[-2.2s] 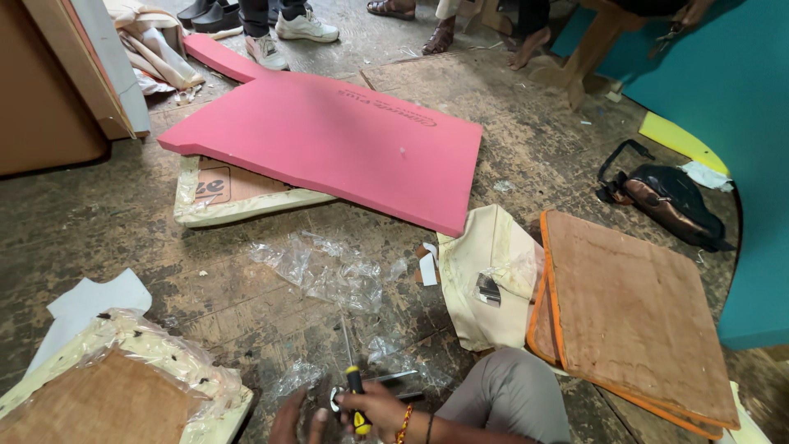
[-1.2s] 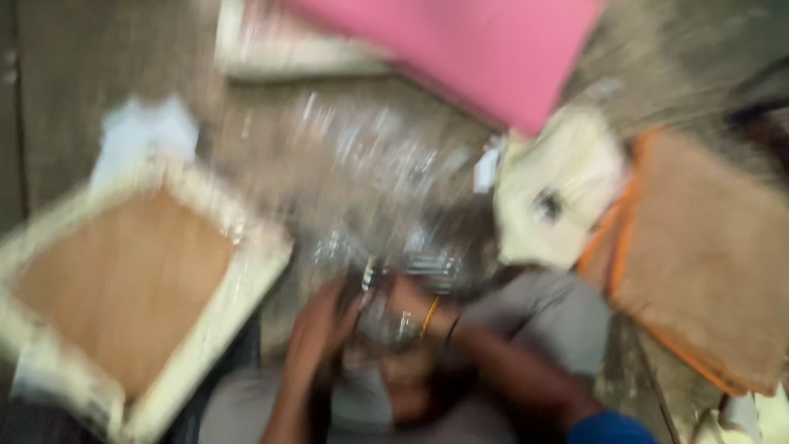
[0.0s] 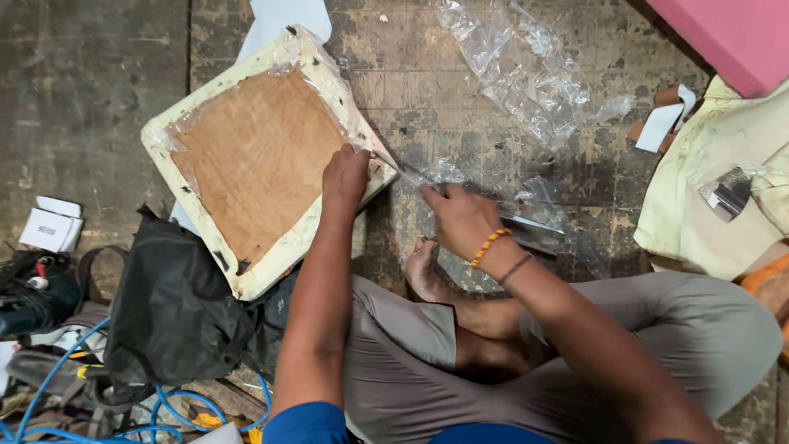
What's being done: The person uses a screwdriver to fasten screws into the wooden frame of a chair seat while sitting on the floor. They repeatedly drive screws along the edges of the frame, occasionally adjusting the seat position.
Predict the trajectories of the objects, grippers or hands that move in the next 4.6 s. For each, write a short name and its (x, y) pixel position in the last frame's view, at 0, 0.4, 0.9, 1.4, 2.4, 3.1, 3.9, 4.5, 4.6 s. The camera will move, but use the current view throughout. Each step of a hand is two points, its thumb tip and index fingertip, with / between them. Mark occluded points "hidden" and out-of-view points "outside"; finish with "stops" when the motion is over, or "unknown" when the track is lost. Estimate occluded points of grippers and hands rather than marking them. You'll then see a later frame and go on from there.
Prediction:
yellow and black screwdriver: (423, 184) (399, 186) (378, 204) (376, 190) (371, 189) (443, 212) (560, 186) (512, 203) (516, 203)
strip of clear plastic wrap: (339, 113) (342, 127) (357, 148) (339, 147) (303, 143) (177, 192) (435, 175) stops
left hand: (362, 165)/(365, 161) (355, 173)/(360, 169) (363, 180)/(361, 178) (359, 170)/(356, 172) (292, 149)/(291, 150) (252, 198)/(237, 187) (414, 171)/(407, 160) (271, 140)/(293, 145) (284, 139)/(299, 144)
right hand: (444, 217)/(426, 188) (405, 204)/(405, 191) (388, 228)/(389, 225) (380, 216)/(384, 211) (380, 212)/(379, 211) (451, 230)/(446, 201) (561, 193)/(559, 187) (502, 221)/(510, 211) (506, 221)/(512, 216)

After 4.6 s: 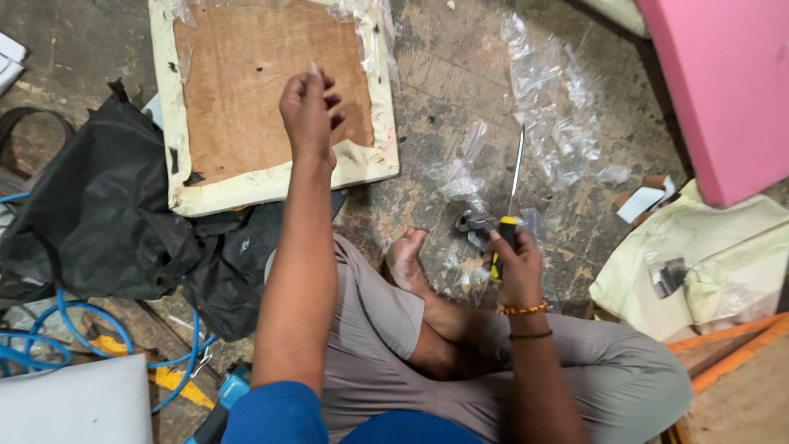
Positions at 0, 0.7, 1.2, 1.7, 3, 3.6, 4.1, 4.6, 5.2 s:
yellow and black screwdriver: (508, 222) (511, 227) (516, 227) (496, 230) (551, 221) (555, 130) outside (437, 161) (440, 326)
plywood chair seat with cream edging: (274, 86) (271, 94) (278, 83) (277, 90) (433, 101) (381, 65) (280, 61) (315, 37) (348, 44)
small crumpled clear plastic scrap: (180, 12) (180, 12) (180, 12) (180, 12) (336, 168) (304, 176) (328, 196) (404, 140) (413, 129)
left hand: (318, 71)/(330, 83) (393, 122)/(376, 88) (185, 116)/(150, 113) (172, 144)/(182, 163) (313, 58)/(311, 76) (253, 83)/(261, 84) (234, 195)/(229, 187) (317, 200)/(312, 196) (421, 186)/(416, 151)
right hand: (494, 235)/(499, 233) (491, 238)/(501, 236) (495, 242)/(506, 237) (479, 243)/(490, 238) (528, 220)/(545, 222) (523, 135)/(546, 129) outside (450, 23)/(460, 9) (429, 337)/(438, 327)

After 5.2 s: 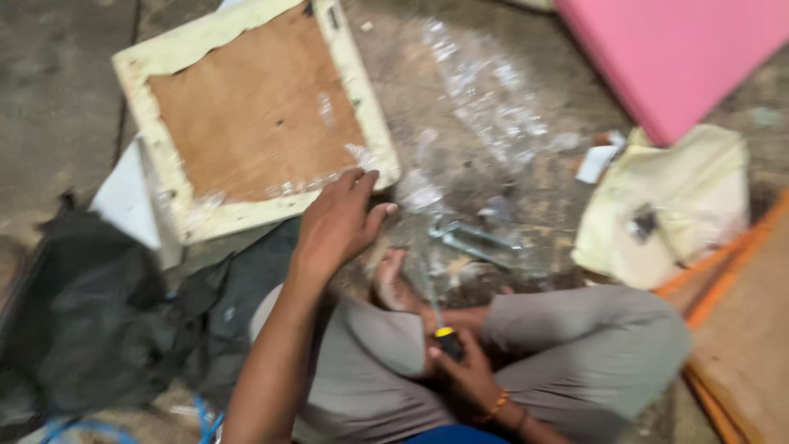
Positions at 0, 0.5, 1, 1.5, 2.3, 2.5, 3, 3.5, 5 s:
yellow and black screwdriver: (444, 333) (462, 250) (394, 198) (401, 199) (356, 172) hidden hidden hidden (421, 219)
plywood chair seat with cream edging: (256, 113) (270, 126) stops
left hand: (383, 209)/(369, 177) (461, 247)/(473, 254) (413, 202)/(413, 205) (421, 207)/(419, 207) (375, 167)/(383, 171) (361, 136)/(377, 153) (354, 144)/(365, 156) (351, 153)/(361, 159) (425, 205)/(437, 197)
right hand: (436, 347)/(443, 334) (452, 291)/(481, 253) outside unknown

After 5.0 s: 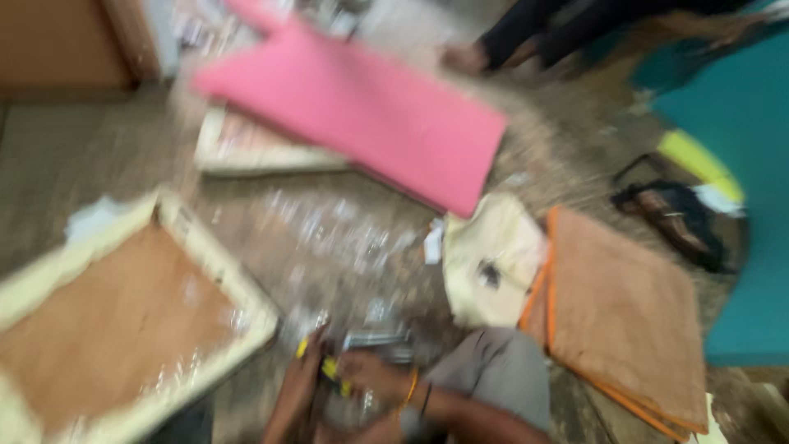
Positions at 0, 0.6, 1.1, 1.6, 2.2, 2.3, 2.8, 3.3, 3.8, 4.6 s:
yellow and black screwdriver: (314, 355) (353, 349) (334, 355) (335, 352) (334, 366) (332, 374) (332, 329) (319, 335) (316, 363) (312, 358)
left hand: (310, 340)/(323, 328) (340, 361)/(326, 359) (306, 369)/(297, 346) (281, 333)/(281, 320) (233, 351)/(187, 318) (234, 351)/(188, 318) (231, 354)/(192, 319) (273, 325)/(206, 315) (285, 329)/(209, 317) (254, 318)/(207, 313)
right hand: (341, 367)/(334, 369) (356, 360)/(363, 346) (341, 366)/(337, 345) (347, 366)/(333, 342) (338, 378)/(335, 355) (338, 384)/(336, 368) (340, 343)/(329, 321) (327, 345)/(316, 325) (324, 376)/(314, 351) (327, 356)/(312, 355)

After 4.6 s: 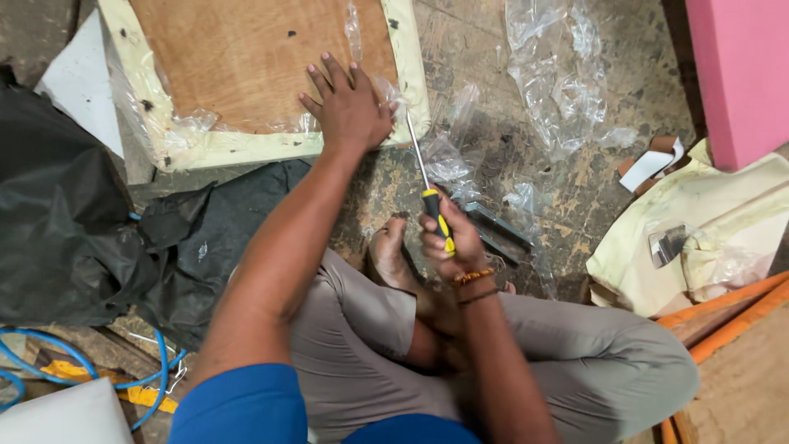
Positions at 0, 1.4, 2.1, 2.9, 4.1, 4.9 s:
yellow and black screwdriver: (429, 194) (417, 59) (456, 228) (443, 213) (425, 219) (433, 209)
plywood chair seat with cream edging: (261, 43) (277, 9) (268, 47) stops
small crumpled clear plastic scrap: (390, 95) hidden (317, 62) (317, 76) stops
left hand: (394, 104)/(350, 61) (357, 157)/(351, 149) (376, 135)/(362, 98) (413, 165)/(370, 94) (418, 170)/(369, 97) (408, 160)/(370, 93)
right hand: (445, 204)/(430, 190) (397, 77)/(426, 56) (453, 245)/(466, 213) (442, 232)/(451, 203) (420, 235)/(431, 209) (433, 227)/(437, 200)

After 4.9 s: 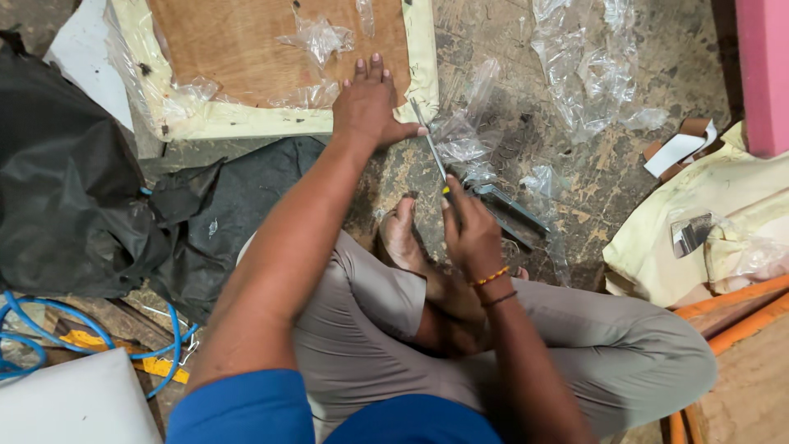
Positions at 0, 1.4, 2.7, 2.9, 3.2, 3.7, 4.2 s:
yellow and black screwdriver: (446, 189) (435, 183) (478, 167) (487, 157) (478, 164) (471, 164) (450, 198)
left hand: (421, 137)/(383, 67) (424, 130)/(384, 78) (430, 125)/(377, 67) (427, 123)/(345, 68) (427, 126)/(343, 68) (419, 128)/(342, 67) (380, 145)/(346, 66)
right hand: (445, 207)/(451, 179) (441, 191)/(433, 172) (488, 187)/(478, 157) (497, 177)/(483, 148) (479, 177)/(472, 150) (471, 178)/(467, 153) (451, 214)/(449, 182)

